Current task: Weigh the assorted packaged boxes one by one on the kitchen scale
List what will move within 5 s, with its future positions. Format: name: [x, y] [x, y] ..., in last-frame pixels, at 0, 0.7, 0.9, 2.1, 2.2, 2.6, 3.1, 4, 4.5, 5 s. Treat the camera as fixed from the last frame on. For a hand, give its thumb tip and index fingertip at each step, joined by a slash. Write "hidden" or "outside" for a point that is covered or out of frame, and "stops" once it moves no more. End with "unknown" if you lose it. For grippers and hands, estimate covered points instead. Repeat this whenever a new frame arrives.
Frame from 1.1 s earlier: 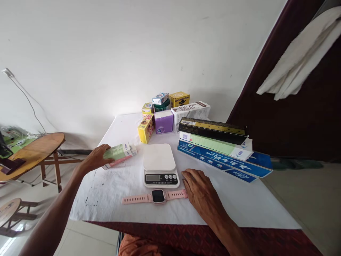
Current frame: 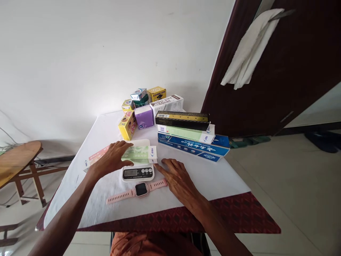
light green toothpaste box: [140, 154] [200, 173] [202, 176] [194, 175] stops
pink toothpaste box: [98, 155] [98, 155] [98, 155] [98, 155] [99, 150] [134, 145] [136, 153] [159, 151] [205, 168] [199, 169]
left hand: [132, 162]/[135, 147] [182, 173]/[188, 159] [186, 176]/[190, 164] [97, 160]/[93, 154] [96, 158]/[91, 151] [128, 154]/[125, 142] [129, 160]/[127, 146] [153, 160]/[154, 145] [192, 175]/[200, 156] [169, 158]/[169, 142]
right hand: [170, 173]/[154, 163] [171, 192]/[166, 188] [172, 195]/[170, 200] [158, 185]/[152, 178] [158, 185]/[151, 179] [160, 186]/[152, 181] [159, 185]/[153, 180] [158, 185]/[155, 183] [159, 185]/[154, 176] [158, 184]/[155, 181]

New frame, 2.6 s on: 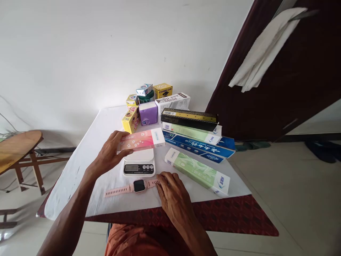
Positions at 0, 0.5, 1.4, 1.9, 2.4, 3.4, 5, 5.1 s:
pink toothpaste box: [140, 140] [140, 148] [164, 148] [209, 168] [203, 168] [150, 139] hidden [93, 129]
left hand: [131, 149]/[129, 137] [132, 155]/[130, 141] [156, 156]/[158, 142] [194, 174]/[204, 156] [173, 156]/[175, 139] [144, 148]/[143, 135] [121, 156]/[118, 156] [121, 155]/[118, 155]

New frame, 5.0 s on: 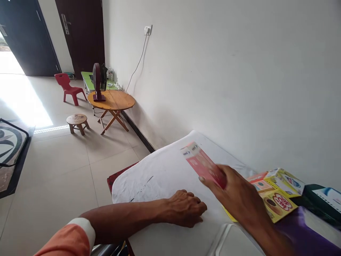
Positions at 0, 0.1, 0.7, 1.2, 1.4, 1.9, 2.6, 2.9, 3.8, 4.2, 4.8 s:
light green toothpaste box: outside outside outside outside outside outside outside outside [216, 156] [214, 160] [212, 164]
pink toothpaste box: hidden [197, 154] [202, 157] [202, 164] stops
left hand: [203, 223]/[197, 214] [203, 222]/[197, 214] [199, 219]/[198, 214] [195, 218]/[196, 216] [196, 217]/[195, 215] [195, 217]/[195, 216] [195, 218]/[196, 217] [196, 220]/[197, 218] [199, 222]/[201, 219] unknown

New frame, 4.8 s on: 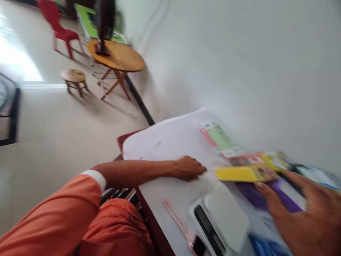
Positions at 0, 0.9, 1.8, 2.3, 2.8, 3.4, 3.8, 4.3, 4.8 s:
black and gold long box: hidden outside [242, 223] [234, 226] [252, 189] [226, 133] [232, 131] [228, 132] [225, 129]

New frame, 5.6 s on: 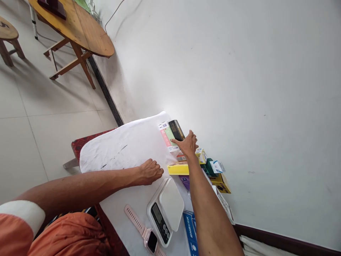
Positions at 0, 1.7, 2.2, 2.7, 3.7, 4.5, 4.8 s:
yellow cartoon snack box: [179, 169] [179, 169] [182, 166] [185, 162] [189, 206] [159, 133] [160, 132]
left hand: [155, 176]/[157, 174] [154, 178]/[156, 175] [154, 178]/[156, 175] [153, 179]/[156, 176] [155, 178]/[156, 175] [154, 186]/[154, 184] [153, 184]/[154, 182]
right hand: [171, 139]/[187, 130] [187, 190]/[194, 182] unknown

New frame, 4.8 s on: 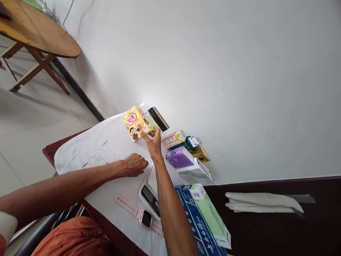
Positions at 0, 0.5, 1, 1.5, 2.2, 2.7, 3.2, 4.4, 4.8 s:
light green toothpaste box: [210, 215] [210, 215] [214, 211] [163, 186] [169, 154] [151, 134] [150, 134] [150, 125] [150, 125]
left hand: [141, 171]/[142, 169] [142, 169]/[141, 169] [143, 168]/[141, 168] [140, 164]/[141, 167] [142, 166]/[141, 167] [141, 169]/[142, 167] stops
right hand: [142, 132]/[151, 124] [207, 203]/[220, 196] [209, 213]/[220, 211] [162, 194]/[170, 185] [170, 161]/[174, 157] [147, 137]/[152, 134] [147, 140]/[153, 137] [177, 164]/[182, 158] [196, 215]/[204, 209]

